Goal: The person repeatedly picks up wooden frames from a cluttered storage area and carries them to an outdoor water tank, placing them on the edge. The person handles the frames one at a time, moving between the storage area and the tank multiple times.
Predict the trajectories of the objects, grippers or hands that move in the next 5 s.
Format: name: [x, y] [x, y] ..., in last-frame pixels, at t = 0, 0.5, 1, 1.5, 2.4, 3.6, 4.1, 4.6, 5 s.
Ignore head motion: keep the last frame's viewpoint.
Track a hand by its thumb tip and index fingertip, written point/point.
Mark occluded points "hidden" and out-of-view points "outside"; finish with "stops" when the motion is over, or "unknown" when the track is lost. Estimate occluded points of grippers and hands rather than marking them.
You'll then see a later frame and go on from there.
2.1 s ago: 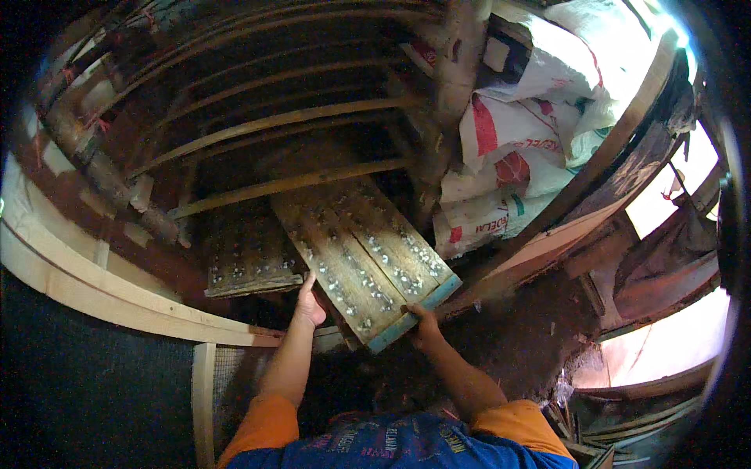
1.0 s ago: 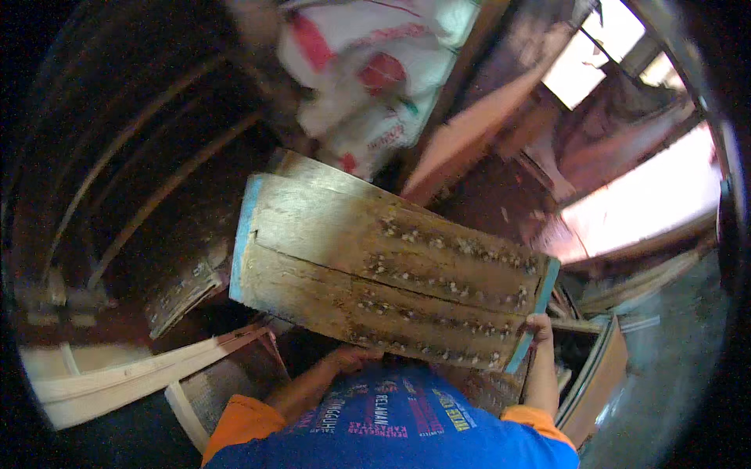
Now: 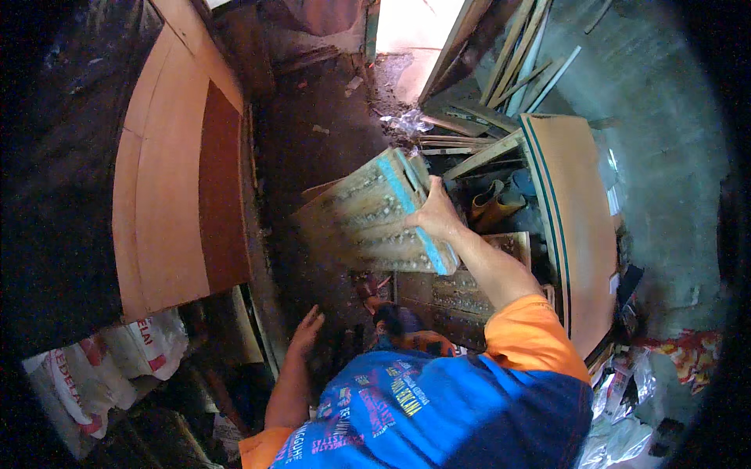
stack of wooden boards with blue ends: [373, 217] [459, 188] [472, 188] [482, 177] hidden hidden hidden hidden [345, 398]
dark speckled wooden board: hidden hidden hidden hidden outside hidden outside outside [139, 463]
left hand: [322, 320]/[316, 310] [298, 396]/[293, 394] [273, 382]/[259, 373] [279, 403]/[264, 395] outside outside outside outside outside
right hand: [409, 219]/[430, 181] [476, 183]/[493, 162] [497, 186]/[506, 158] [512, 193]/[522, 177] [331, 262]/[326, 264] [232, 420]/[226, 397] outside outside/[161, 465] [170, 453]/[166, 430]

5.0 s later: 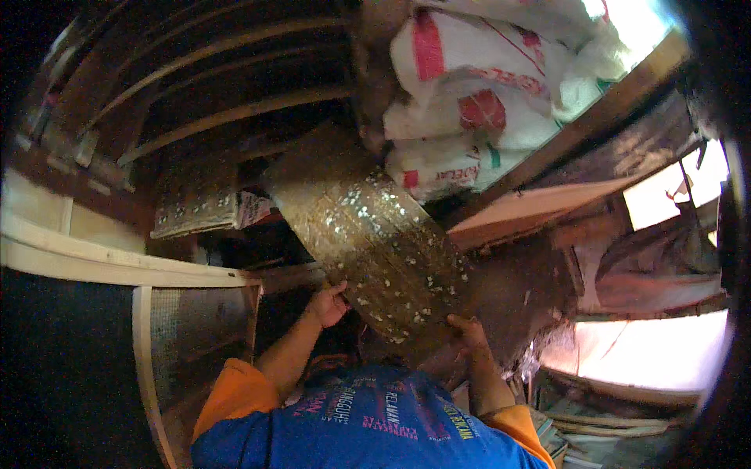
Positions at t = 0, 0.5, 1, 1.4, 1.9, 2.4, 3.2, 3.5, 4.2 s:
dark speckled wooden board: [370, 240] [386, 264] [424, 333] [442, 363] [448, 379] [459, 387] hidden hidden hidden
brown wooden boards with rows of white spots: [196, 193] [196, 193] [196, 193] [196, 193] [196, 193] [196, 193] [196, 193] [196, 193] [173, 126]
left hand: [342, 279]/[347, 271] [321, 286]/[327, 289] [239, 227]/[238, 227] [257, 221]/[259, 214] [259, 217]/[259, 210] [281, 222]/[284, 214] [194, 169]/[200, 177] [133, 153]/[145, 165] [157, 128]/[165, 136]
right hand: [450, 320]/[453, 308] [417, 303]/[425, 298] [423, 344]/[431, 350] [447, 379]/[451, 379] [461, 399]/[463, 399] [448, 410]/[458, 417] [411, 323]/[406, 321] [399, 295]/[406, 287] [411, 314]/[404, 300]

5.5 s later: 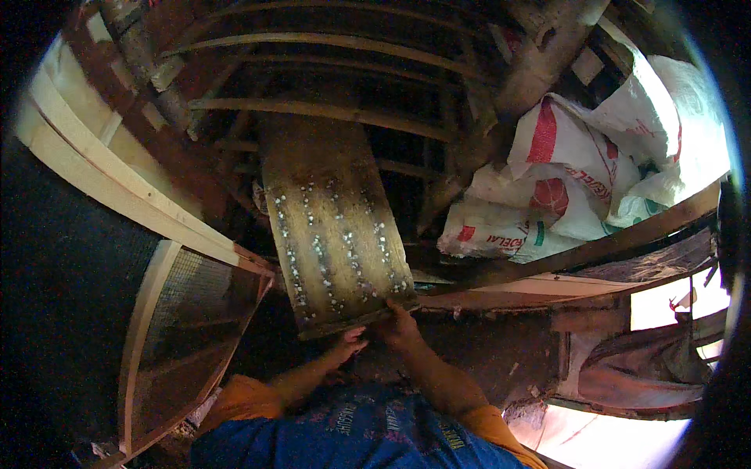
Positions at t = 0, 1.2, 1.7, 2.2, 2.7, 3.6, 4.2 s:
brown wooden boards with rows of white spots: [329, 223] [333, 232] [356, 272] [362, 351] [331, 398] [344, 416] [358, 421]
left hand: [359, 340]/[360, 330] [283, 254]/[300, 254] [289, 278]/[294, 290] [307, 240]/[305, 245] [307, 232]/[305, 234] [307, 232]/[308, 233] [298, 169]/[296, 178]
right hand: [389, 301]/[380, 298] [419, 309]/[417, 304] [416, 363]/[436, 354] [367, 397]/[387, 409] [345, 430]/[352, 447] [346, 458]/outside [390, 452]/outside

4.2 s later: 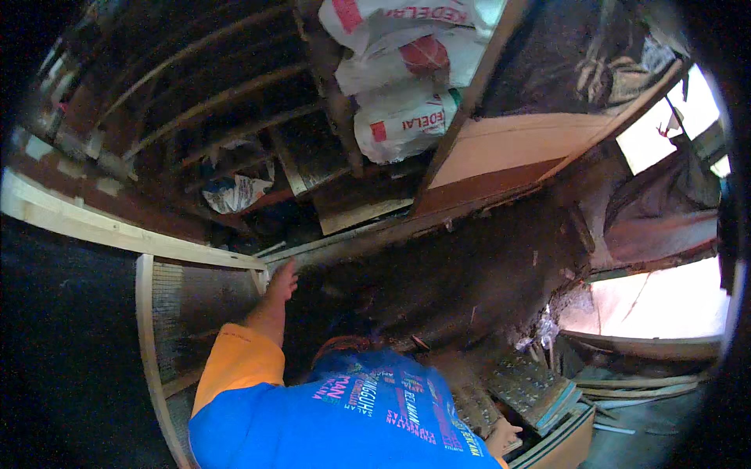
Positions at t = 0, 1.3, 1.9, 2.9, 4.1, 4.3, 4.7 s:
dark board with pale side strip: [311, 158] [308, 157] [299, 201] [358, 279] [549, 311] [565, 311] [589, 340]
left hand: [292, 258]/[294, 264] [296, 176]/[293, 180] [288, 246]/[283, 249] [306, 303]/[314, 307] [454, 228]/[448, 244] [438, 206]/[430, 220] [488, 198]/[481, 208]
right hand: [508, 424]/[526, 431] [517, 409]/[522, 405] [497, 376]/[497, 377] [463, 334]/[465, 333] [552, 318]/[555, 318] [572, 323]/[570, 326] [595, 358]/[593, 363]

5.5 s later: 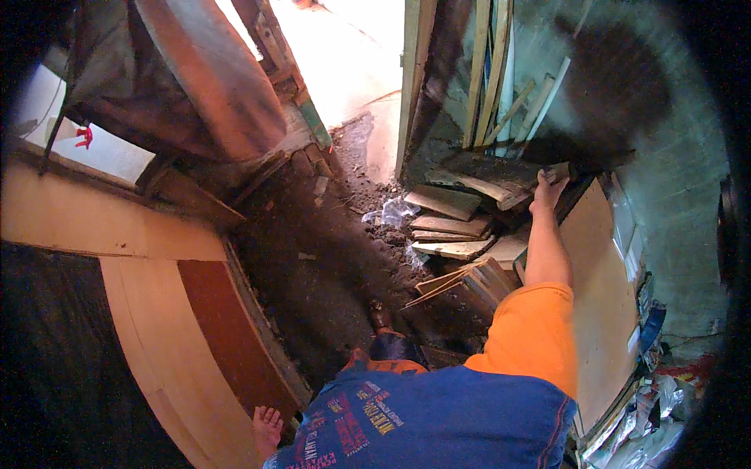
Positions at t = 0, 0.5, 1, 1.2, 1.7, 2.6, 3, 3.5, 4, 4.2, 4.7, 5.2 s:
wooden door with black plastic sheet: [117, 340] [117, 340] [117, 340] [169, 392] [179, 391] [184, 377] [187, 244] [290, 174] [260, 147] [252, 146] [246, 139] [268, 112]
left hand: [255, 408]/[265, 407] [236, 434]/[234, 434] outside outside outside outside outside [338, 441]/[328, 427] [358, 438]/[365, 436] [360, 436]/[366, 435] [304, 429]/[307, 426] [233, 408]/[226, 412]
right hand: [541, 169]/[563, 178] [457, 233]/[469, 223] [421, 290]/[425, 287] [402, 300]/[405, 300] [346, 349]/[344, 340] [318, 457]/[292, 444] outside [417, 398]/[474, 361] [419, 297]/[491, 252] [423, 281]/[490, 245] [437, 243]/[496, 218] [477, 205]/[524, 210]

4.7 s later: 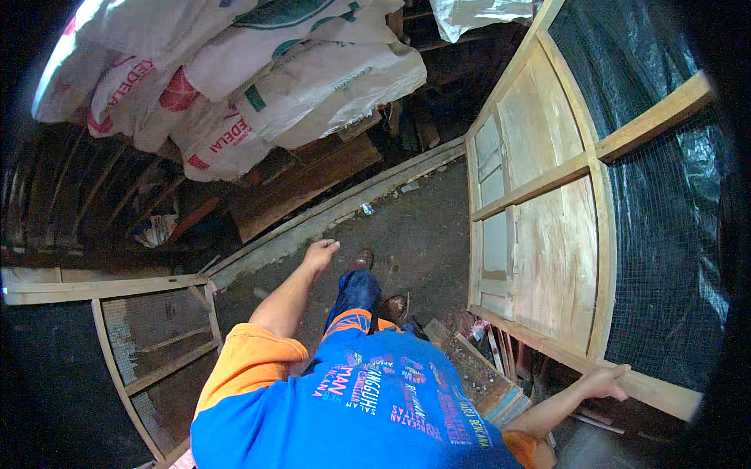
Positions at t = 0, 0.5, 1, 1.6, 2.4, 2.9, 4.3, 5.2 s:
wooden door with black plastic sheet: [598, 182] [616, 197] [622, 228] [625, 233] [590, 178] [581, 154] [592, 165] [511, 116]
left hand: [339, 243]/[335, 243] [343, 148]/[330, 137] [308, 125]/[294, 126] [323, 157]/[311, 157] [357, 241]/[346, 243] [356, 292]/[343, 291] [141, 417]/[128, 428] [143, 422]/[128, 427]
right hand: [629, 362]/[625, 388] [632, 375]/[620, 402] [627, 384]/[617, 398] [633, 377]/[622, 389] [620, 369]/[613, 389] [609, 357]/[617, 384] [540, 415]/[567, 419] [299, 275]/[326, 254]

